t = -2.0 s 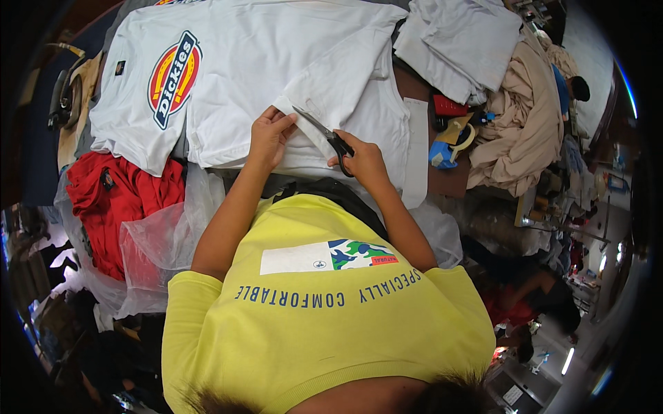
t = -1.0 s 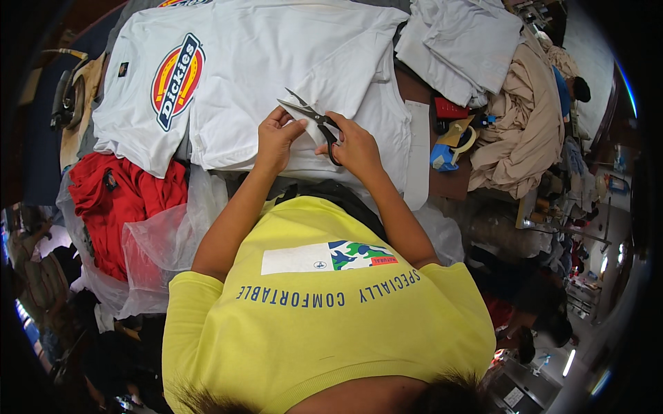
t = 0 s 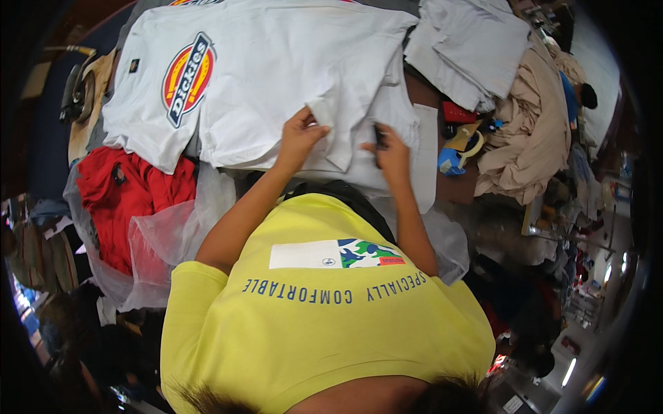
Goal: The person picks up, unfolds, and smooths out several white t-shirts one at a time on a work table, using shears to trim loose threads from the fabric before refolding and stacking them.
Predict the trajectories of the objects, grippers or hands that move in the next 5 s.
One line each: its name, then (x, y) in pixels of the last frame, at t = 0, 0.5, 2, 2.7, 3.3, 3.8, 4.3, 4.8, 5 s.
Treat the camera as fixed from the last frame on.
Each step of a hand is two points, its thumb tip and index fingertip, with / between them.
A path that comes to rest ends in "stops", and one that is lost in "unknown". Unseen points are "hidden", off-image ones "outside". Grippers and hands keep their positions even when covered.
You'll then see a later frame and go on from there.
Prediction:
black and red handled scissors: (378, 138) (434, 158) (436, 169) stops
white sleeveless Dickies logo shirt: (302, 75) (304, 74) (316, 89) (317, 81) (316, 82) (325, 75) (328, 95) (329, 78) (320, 94)
left hand: (331, 129)/(329, 110) (303, 174)/(308, 168) (215, 148)/(215, 136) (215, 141)/(221, 130) (216, 142)/(221, 129) (241, 135)/(242, 117) (207, 165)/(203, 156) (335, 77)/(333, 43) (288, 29)/(276, 1)
right hand: (366, 145)/(381, 129) (430, 167)/(441, 155) (421, 148)/(424, 146) (417, 142)/(422, 140) (417, 141)/(421, 138) (408, 150)/(419, 141) (339, 92)/(339, 79) (329, 76)/(324, 60) (326, 113)/(319, 97)

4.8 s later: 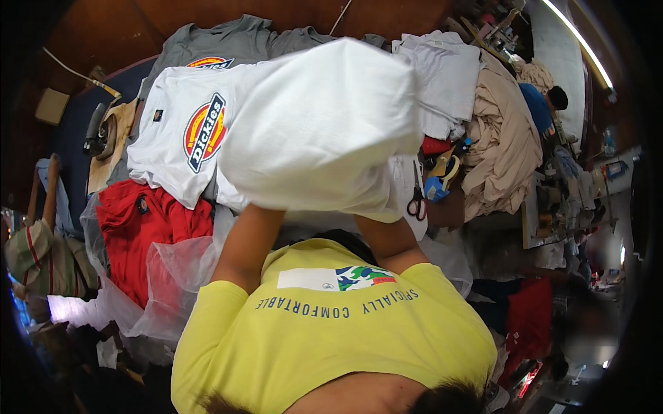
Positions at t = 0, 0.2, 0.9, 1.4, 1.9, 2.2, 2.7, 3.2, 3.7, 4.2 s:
white sleeveless Dickies logo shirt: (321, 124) (315, 138) (311, 176) (306, 122) (321, 142) (321, 140) (324, 130) (279, 18) (306, 132) (308, 142)
left hand: (326, 121)/(321, 96) (289, 87)/(279, 67) (261, 188)/(291, 168) (196, 26)/(201, 29) (278, 184)/(278, 165) (246, 164)/(244, 152) (187, 91)/(194, 87) unknown
right hand: (321, 124)/(316, 112) (322, 154)/(315, 143) (319, 212)/(309, 208) (448, 79)/(438, 73) (375, 168)/(373, 152) (403, 169)/(400, 158) (446, 115)/(443, 110) (487, 79)/(494, 77) (391, 204)/(396, 197) (398, 205)/(401, 200)

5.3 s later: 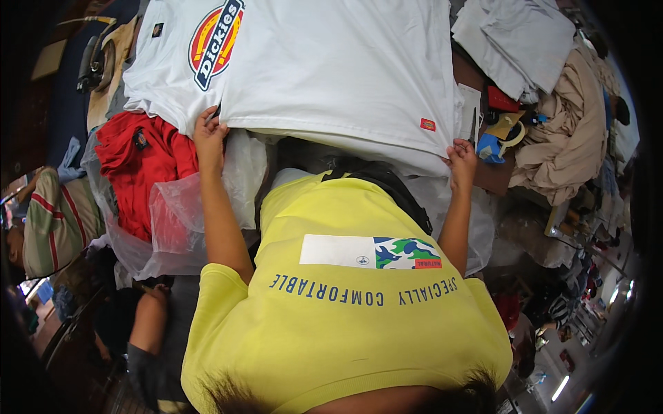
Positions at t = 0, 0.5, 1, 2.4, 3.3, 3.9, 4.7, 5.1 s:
white sleeveless Dickies logo shirt: (340, 57) (352, 57) (356, 58) (360, 130) (363, 123) (360, 119) (330, 187) (354, 141)
left hand: (226, 125)/(217, 107) (218, 77)/(220, 75) (244, 108)/(245, 91) (240, 113)/(244, 99) outside/(277, 3) (320, 40)/(298, 35) (160, 207)/(198, 162) (208, 58)/(250, 49)
right hand: (448, 148)/(454, 140) (472, 127)/(459, 126) (441, 149)/(447, 145) (452, 156)/(454, 156) (416, 91)/(411, 94) (435, 85)/(428, 75) (548, 255)/(540, 239) (515, 138)/(510, 127)

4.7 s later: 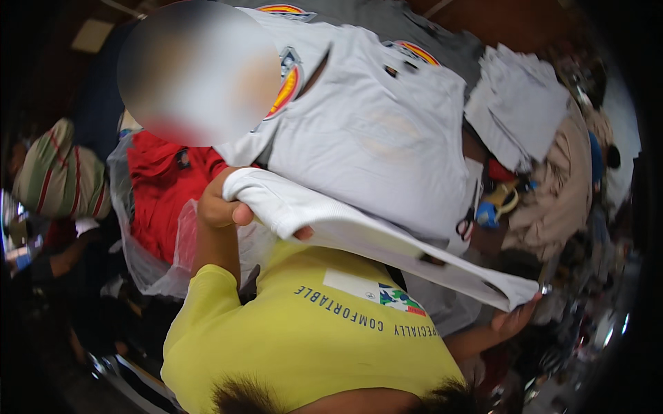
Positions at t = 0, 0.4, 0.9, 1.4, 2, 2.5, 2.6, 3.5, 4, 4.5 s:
white sleeveless Dickies logo shirt: (363, 238) (379, 203) (372, 169) (372, 172) (370, 173) (377, 175) (380, 176) (404, 182) (402, 174) (380, 174)
left hand: (226, 226)/(263, 196) (282, 108)/(312, 109) (327, 78)/(336, 92) (281, 174)/(281, 169) (283, 200)/(290, 186) (293, 166)/(286, 162) (341, 148)/(337, 143) (427, 103)/(436, 124) (414, 114)/(410, 117) (341, 97)/(333, 92)
right hand: (535, 296)/(527, 283) (508, 204)/(504, 195) (466, 133)/(445, 131) (438, 231)/(433, 231) (423, 246)/(429, 245) (429, 245)/(429, 247) (428, 246)/(429, 247) (428, 246)/(426, 248) (451, 237)/(451, 231) (433, 134)/(439, 128)

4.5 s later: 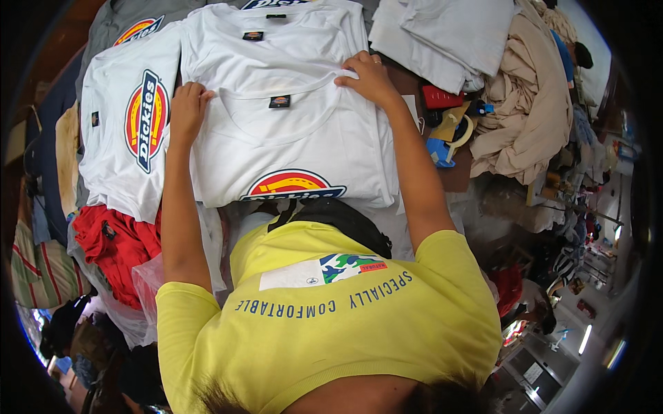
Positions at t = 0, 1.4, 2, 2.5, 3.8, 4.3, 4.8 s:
white sleeveless Dickies logo shirt: (290, 150) (282, 145) (261, 144) (276, 150) (271, 157) (260, 151) (256, 151)
left hand: (211, 92)/(203, 90) (186, 103)/(174, 99) (223, 201)/(217, 204) (241, 218)/(237, 200) (214, 219)/(201, 215) (196, 206)/(179, 196) (212, 211)/(205, 204)
right hand: (337, 80)/(345, 68) (346, 56)/(354, 50) (200, 81)/(203, 73) (306, 83)/(295, 82) (284, 68)/(278, 64) (225, 60)/(227, 56) (254, 47)/(246, 44)

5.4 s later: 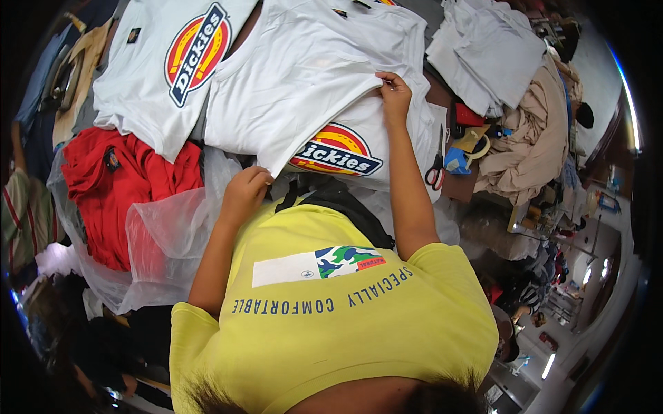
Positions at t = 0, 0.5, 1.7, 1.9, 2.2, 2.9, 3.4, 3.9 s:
white sleeveless Dickies logo shirt: (334, 124) (329, 118) (329, 116) (332, 116) (329, 135) (336, 137) (332, 130) (343, 134)
left hand: (264, 183)/(268, 178) (259, 117)/(260, 99) (299, 20)/(291, 15) (273, 36)/(280, 27) (245, 127)/(261, 118) (311, 142)/(310, 110) (327, 142)/(338, 127) (387, 84)/(387, 72)
right hand: (379, 78)/(376, 72) (410, 80)/(417, 68) (406, 65)/(409, 67) (417, 84)/(419, 83) (403, 156)/(400, 146) (373, 151)/(399, 129) (407, 188)/(415, 184) (391, 190)/(403, 183)

